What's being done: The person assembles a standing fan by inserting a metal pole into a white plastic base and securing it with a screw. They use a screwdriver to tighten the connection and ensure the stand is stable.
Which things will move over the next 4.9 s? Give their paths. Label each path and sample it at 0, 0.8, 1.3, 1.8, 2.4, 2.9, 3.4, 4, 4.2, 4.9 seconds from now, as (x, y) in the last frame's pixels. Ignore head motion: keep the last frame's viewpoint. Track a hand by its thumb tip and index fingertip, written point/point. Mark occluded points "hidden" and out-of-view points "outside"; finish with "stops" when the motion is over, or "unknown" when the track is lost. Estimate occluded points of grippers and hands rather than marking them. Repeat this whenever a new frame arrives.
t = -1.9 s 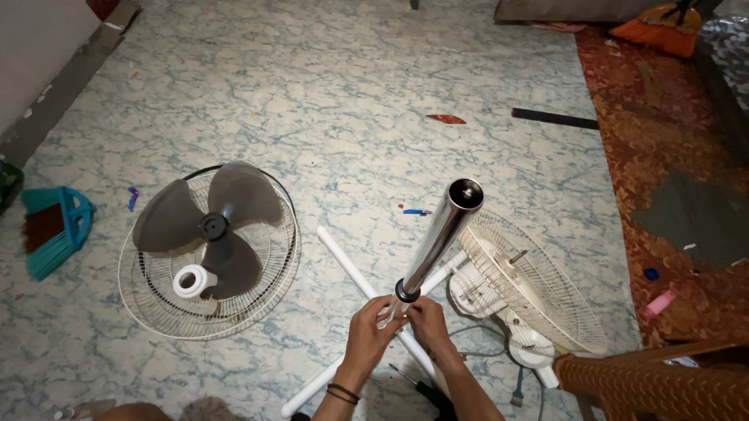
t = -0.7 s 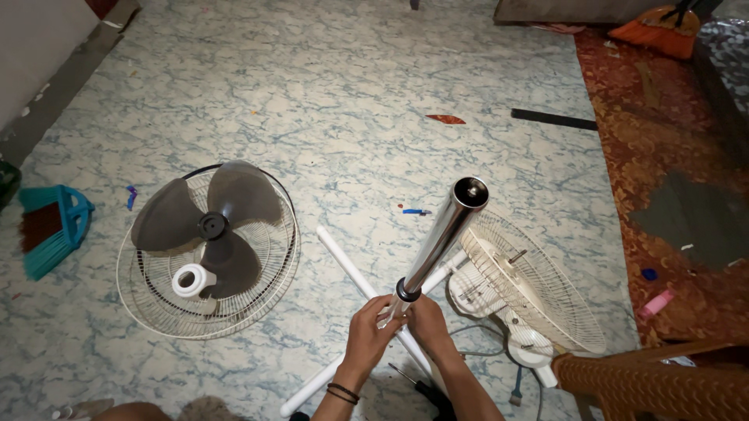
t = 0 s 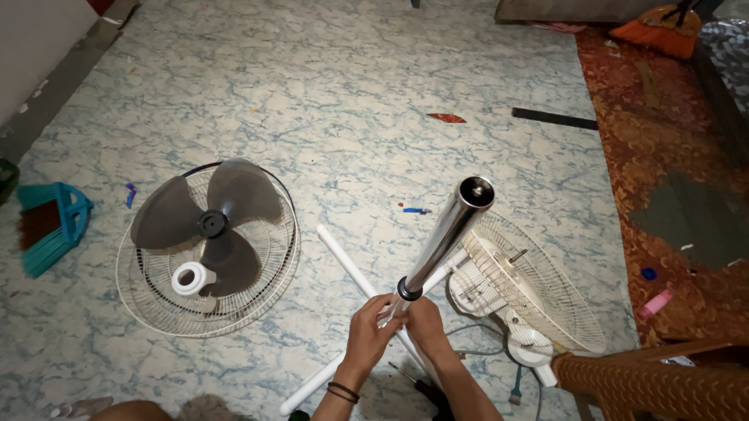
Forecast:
right hand: (403, 317)/(398, 311) (400, 313)/(397, 308) (401, 316)/(397, 309) (401, 318)/(405, 319) (413, 302)/(411, 298) (404, 315)/(402, 310) (406, 319)/(399, 315) (404, 319)/(399, 316) (402, 319)/(397, 312) (406, 319)/(409, 318)

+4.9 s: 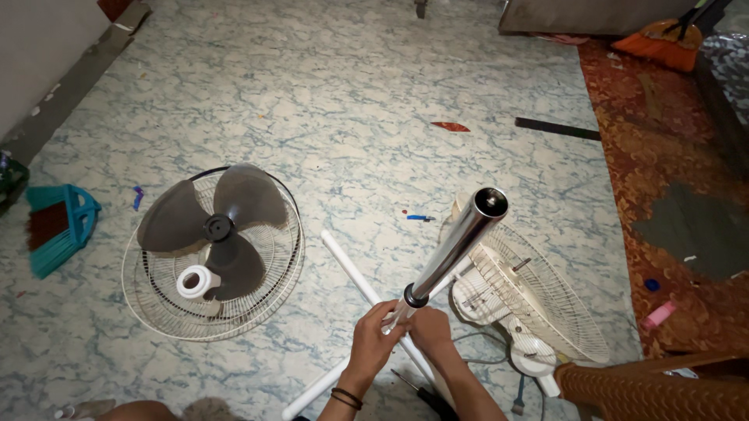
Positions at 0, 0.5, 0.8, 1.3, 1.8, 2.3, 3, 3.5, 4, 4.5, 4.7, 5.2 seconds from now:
black-handled screwdriver: (423, 392) (423, 392) (423, 392) (423, 392) (423, 392) (423, 392) (413, 408) (428, 375) (418, 363) (410, 359) (408, 357) (417, 351)
left hand: (406, 325)/(402, 302) (406, 323)/(403, 301) (409, 324)/(404, 302) (408, 324)/(403, 302) (408, 323)/(403, 301) (410, 327)/(398, 302) (378, 364)/(373, 340) (388, 372)/(386, 349) (389, 372)/(388, 350) (383, 360)/(383, 339) (372, 332)/(377, 314) (407, 334)/(405, 297)
right hand: (409, 325)/(412, 324) (413, 325)/(412, 314) (410, 319)/(406, 312) (404, 323)/(405, 319) (406, 322)/(408, 316) (420, 341)/(426, 343) (415, 407)/(422, 392) (436, 370)/(441, 356) (427, 357)/(426, 347) (422, 349)/(420, 336) (419, 345)/(420, 336) (427, 341)/(427, 332)

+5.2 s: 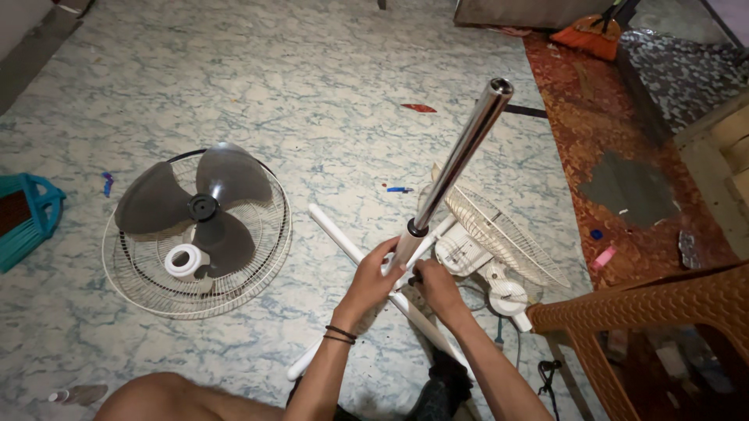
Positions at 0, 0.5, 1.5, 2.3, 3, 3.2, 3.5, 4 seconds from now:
right hand: (417, 281)/(416, 274) (403, 280)/(407, 265) stops

